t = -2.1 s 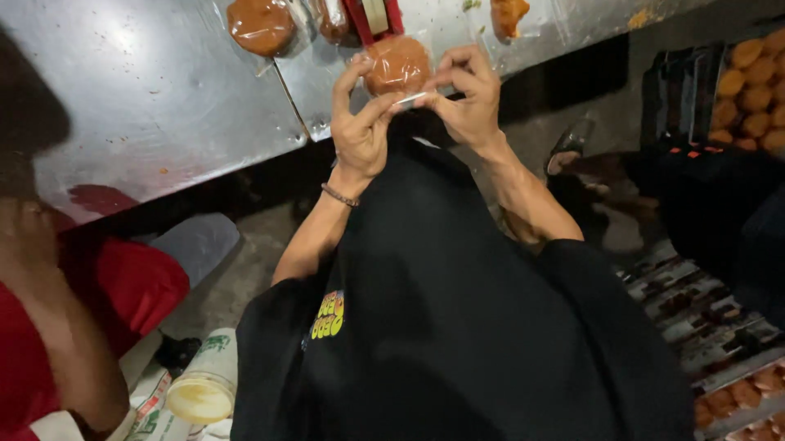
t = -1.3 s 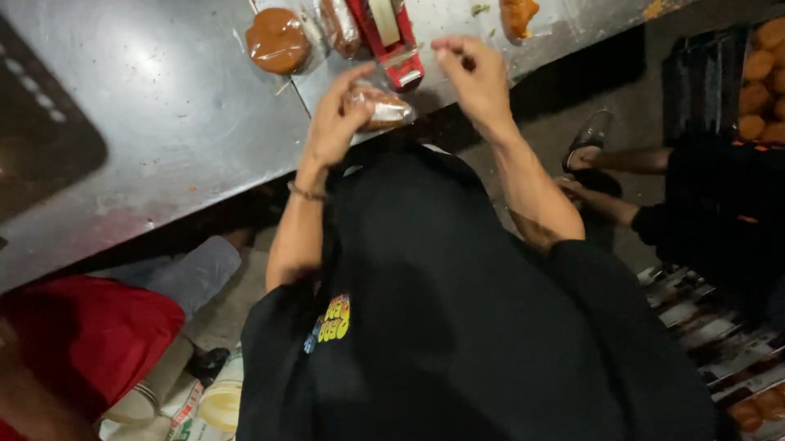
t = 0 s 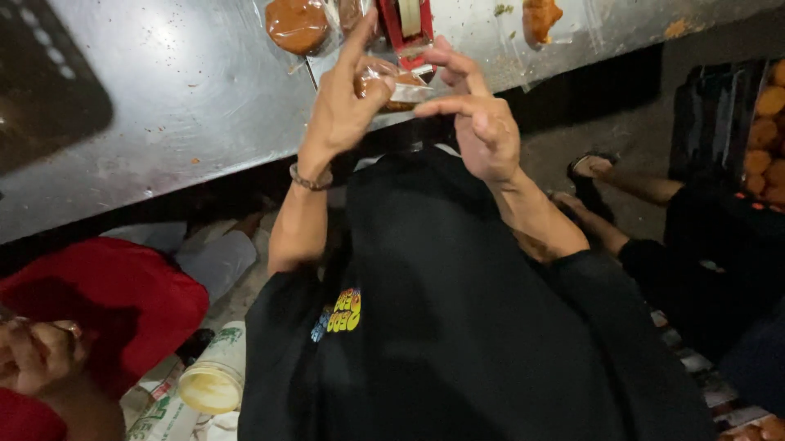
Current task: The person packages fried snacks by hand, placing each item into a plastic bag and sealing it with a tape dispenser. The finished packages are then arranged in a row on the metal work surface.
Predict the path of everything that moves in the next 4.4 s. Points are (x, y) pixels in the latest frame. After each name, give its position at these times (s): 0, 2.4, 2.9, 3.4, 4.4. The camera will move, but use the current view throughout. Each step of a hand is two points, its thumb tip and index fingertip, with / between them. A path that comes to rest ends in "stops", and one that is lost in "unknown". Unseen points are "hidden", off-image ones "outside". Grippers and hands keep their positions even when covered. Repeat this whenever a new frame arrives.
bagged fried snack: (392, 86) (302, 21) stops
bagged fried snack: hidden hidden hidden outside (426, 92)
left hand: (387, 84)/(370, 10) (327, 63)/outside unknown
right hand: (472, 119)/(427, 109) outside (479, 67)/(479, 38) (281, 80)/outside (438, 112)/outside

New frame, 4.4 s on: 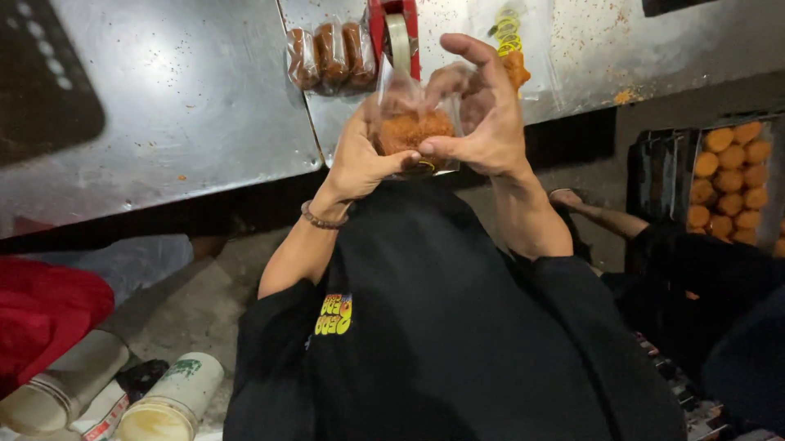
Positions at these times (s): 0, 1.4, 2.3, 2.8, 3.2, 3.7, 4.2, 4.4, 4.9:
bagged fried snack: (413, 135) (422, 137) (429, 109) (423, 115) (419, 115) (391, 160) (386, 158) (387, 157) (401, 146)
left hand: (419, 157)/(409, 105) (422, 160)/(422, 140) (435, 76)/(433, 80) (421, 139)/(419, 131) (422, 129)/(400, 119) (389, 164)/(392, 119) (396, 167)/(398, 112) (397, 164)/(400, 110) (394, 146)/(394, 104)
right hand: (423, 152)/(452, 42) (444, 137)/(474, 129) (448, 92)/(442, 79) (430, 139)/(445, 125) (432, 132)/(434, 110) (427, 89)/(429, 87) (420, 110)/(424, 112) (416, 130)/(418, 126) (468, 171)/(424, 163)

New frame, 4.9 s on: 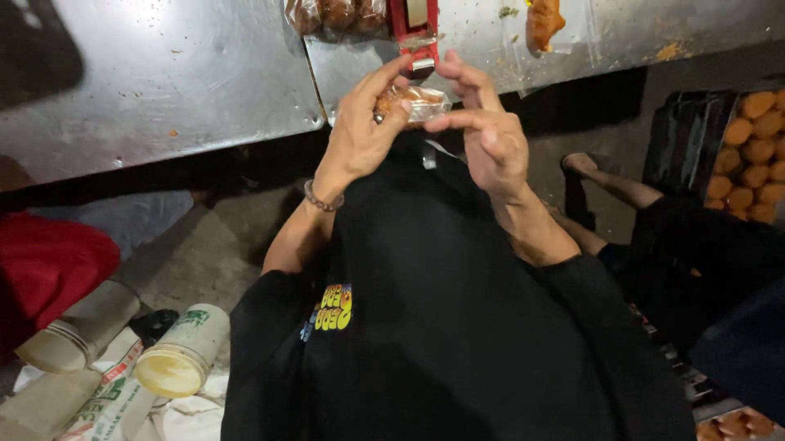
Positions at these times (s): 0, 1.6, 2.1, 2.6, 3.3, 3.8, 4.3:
bagged fried snack: (412, 105) outside stops
bagged fried snack: hidden hidden hidden outside (377, 68) (396, 64) (402, 107)
left hand: (404, 106)/(405, 55) outside unknown
right hand: (489, 139)/(438, 128) (411, 89)/(430, 31) (439, 106)/(460, 67) outside (392, 99)/outside (401, 87)/(424, 19) (442, 100)/(433, 83)

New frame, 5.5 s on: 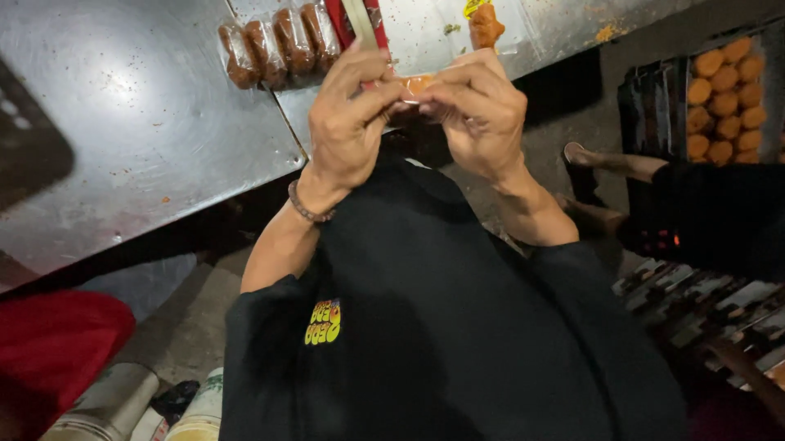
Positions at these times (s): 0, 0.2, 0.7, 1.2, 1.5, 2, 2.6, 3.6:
bagged fried snack: (415, 93) (408, 112) (395, 63) (400, 88) (377, 118) (356, 134) (361, 133) (363, 111)
left hand: (402, 98)/(404, 89) (405, 72)/(405, 52) (386, 74)/(389, 59) (394, 111)/(371, 99) (368, 131)/(368, 92) (354, 137)/(355, 76) (356, 127)/(360, 67) (356, 114)/(363, 78)
right hand: (425, 100)/(425, 91) (428, 88)/(425, 68) (404, 70)/(402, 61) (409, 109)/(410, 85) (399, 120)/(391, 106) (383, 61)/(386, 63) (390, 110)/(392, 105) (414, 128)/(394, 63)

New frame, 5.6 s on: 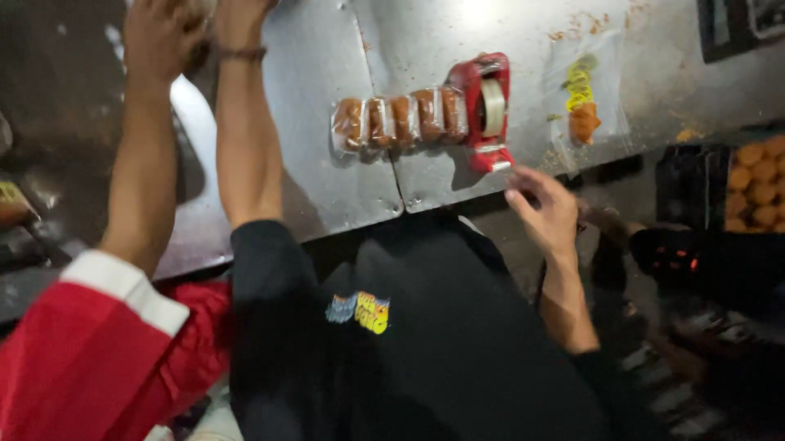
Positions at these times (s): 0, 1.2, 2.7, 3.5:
bagged fried snack: hidden hidden (544, 191) (511, 249)
right hand: (509, 194)/(518, 169) (625, 175)/(635, 178) (624, 159)/(633, 142) (519, 237)/(527, 205)

